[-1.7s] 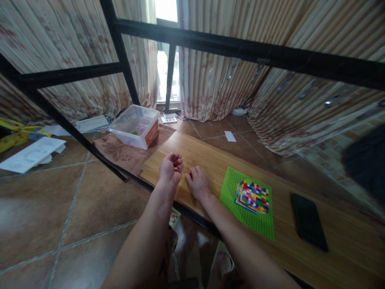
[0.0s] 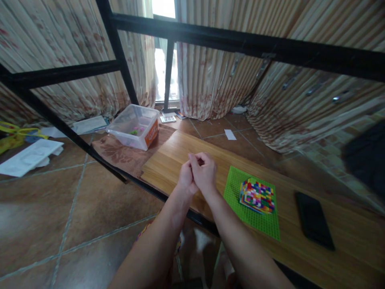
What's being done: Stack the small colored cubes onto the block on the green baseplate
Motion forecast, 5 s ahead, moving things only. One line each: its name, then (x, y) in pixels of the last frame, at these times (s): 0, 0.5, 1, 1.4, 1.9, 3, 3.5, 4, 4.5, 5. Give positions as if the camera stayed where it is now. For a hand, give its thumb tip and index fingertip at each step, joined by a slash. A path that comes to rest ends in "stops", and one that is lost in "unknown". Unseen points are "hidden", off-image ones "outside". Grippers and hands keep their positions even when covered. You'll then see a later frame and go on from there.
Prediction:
handful of small colored cubes: (191, 170) (196, 169) (192, 171) (225, 191) (251, 193) (245, 185) hidden hidden hidden hidden
lime green cube: hidden (210, 180) (236, 183) (264, 186) (313, 192) (255, 178) stops
left hand: (196, 158)/(201, 159) (195, 160)/(197, 158) (194, 164)/(193, 163) (226, 179)/(227, 180) (254, 182)/(261, 183) (253, 177)/(252, 176) stops
right hand: (191, 155)/(192, 163) (224, 149)/(216, 153) (208, 176)/(206, 179) (233, 184)/(229, 181) (309, 194)/(299, 185) (260, 179)/(252, 178) (256, 180)/(253, 177) stops

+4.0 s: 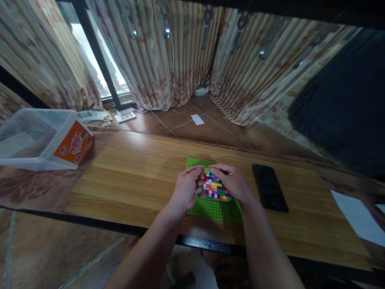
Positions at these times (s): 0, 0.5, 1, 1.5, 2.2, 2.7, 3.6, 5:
handful of small colored cubes: hidden hidden hidden (187, 172) (191, 171) (191, 173) (193, 181) (191, 173)
light pink brick: hidden hidden hidden (188, 180) (192, 179) (191, 181) (192, 188) (190, 181)
left hand: (205, 170)/(205, 168) (205, 170)/(205, 168) (204, 170)/(205, 168) (187, 162)/(191, 158) (186, 159)/(196, 153) (186, 160)/(194, 155) (195, 168)/(198, 169) (187, 161)/(195, 156)
right hand: (211, 170)/(206, 169) (209, 170)/(208, 168) (208, 171)/(207, 169) (227, 160)/(225, 159) (200, 178)/(193, 173) (208, 172)/(201, 169) (217, 170)/(212, 170) (210, 173)/(206, 171)

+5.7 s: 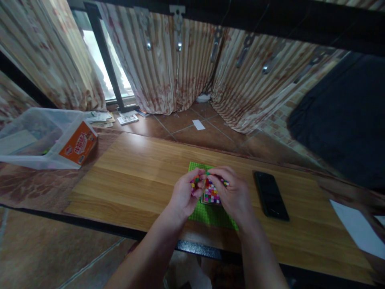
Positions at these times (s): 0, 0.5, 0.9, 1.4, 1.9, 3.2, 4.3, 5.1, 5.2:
green cube: (207, 172) (208, 174) (210, 174) (217, 177) (213, 179) hidden hidden hidden hidden
dark green cube: hidden hidden hidden (200, 175) (200, 175) (206, 175) (215, 177) hidden hidden
left hand: (200, 170)/(203, 173) (210, 171)/(206, 179) (212, 172)/(207, 182) (201, 171)/(200, 176) (202, 172)/(200, 176) (210, 172)/(207, 179) (203, 173)/(204, 177) (197, 170)/(204, 174) (199, 172)/(204, 174)
right hand: (211, 176)/(206, 175) (211, 174)/(210, 174) (212, 175)/(209, 177) (219, 179)/(217, 180) (213, 178)/(215, 179) (209, 176)/(204, 174) (215, 178)/(216, 173) (216, 177)/(216, 173) (217, 176)/(216, 170)

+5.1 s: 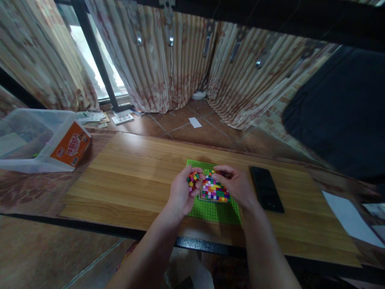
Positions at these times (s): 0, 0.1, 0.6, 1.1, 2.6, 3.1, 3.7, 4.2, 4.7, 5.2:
yellow cube: hidden hidden (198, 176) (204, 170) (201, 165) (195, 165) (197, 166) (202, 167) (213, 166) (224, 165)
left hand: (193, 167)/(200, 171) (195, 170)/(201, 171) (199, 172)/(201, 177) (208, 170)/(206, 179) (204, 166)/(201, 176) (200, 165)/(196, 172) (203, 168)/(197, 174) (207, 171)/(201, 175) (213, 173)/(209, 181) (209, 169)/(204, 177)
right hand: (212, 174)/(212, 169) (214, 173)/(213, 166) (201, 177)/(196, 176) (206, 170)/(206, 175) (207, 169)/(204, 171) (221, 171)/(217, 172) (215, 172)/(212, 173) (215, 172)/(211, 172) (213, 168)/(209, 172) (224, 167)/(220, 168)

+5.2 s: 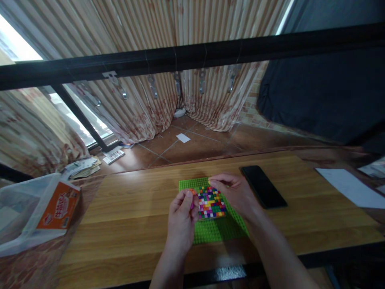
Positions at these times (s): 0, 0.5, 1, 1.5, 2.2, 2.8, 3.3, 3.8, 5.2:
handful of small colored cubes: (188, 204) (187, 202) (189, 203) (192, 206) (197, 212) (194, 209) hidden hidden hidden
yellow cube: (210, 181) (208, 185) (205, 186) (207, 189) hidden hidden hidden hidden hidden
orange cube: (192, 191) (189, 192) (189, 192) (194, 195) (197, 200) (196, 196) (199, 195) (213, 189) (208, 190)
left hand: (195, 191)/(194, 200) (191, 191)/(189, 198) (192, 191)/(189, 199) (195, 192)/(194, 200) (200, 196)/(201, 205) (197, 194)/(196, 201) (197, 192)/(197, 200) (194, 192)/(194, 200) (193, 192)/(192, 199)
right hand: (210, 183)/(208, 185) (210, 187)/(204, 188) (208, 188)/(203, 189) (208, 189)/(204, 185) (201, 196)/(199, 200) (199, 197)/(194, 195) (200, 199)/(193, 195) (213, 190)/(212, 189) (209, 192)/(209, 190)

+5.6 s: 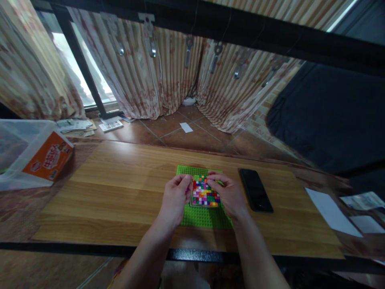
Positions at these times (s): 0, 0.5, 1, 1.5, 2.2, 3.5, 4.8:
handful of small colored cubes: hidden hidden hidden (179, 183) (183, 192) hidden hidden
light pink brick: hidden hidden hidden (180, 190) (196, 178) (211, 176) (210, 177)
left hand: (195, 176)/(191, 183) (194, 176)/(191, 183) (189, 176)/(190, 179) (174, 169)/(181, 167) (187, 174)/(191, 180) (194, 176)/(192, 180) (194, 179)/(194, 183)
right hand: (207, 180)/(207, 180) (206, 180)/(207, 176) (204, 179)/(205, 175) (203, 181)/(201, 179) (197, 181)/(193, 180) (212, 176)/(208, 177) (208, 176)/(206, 176)

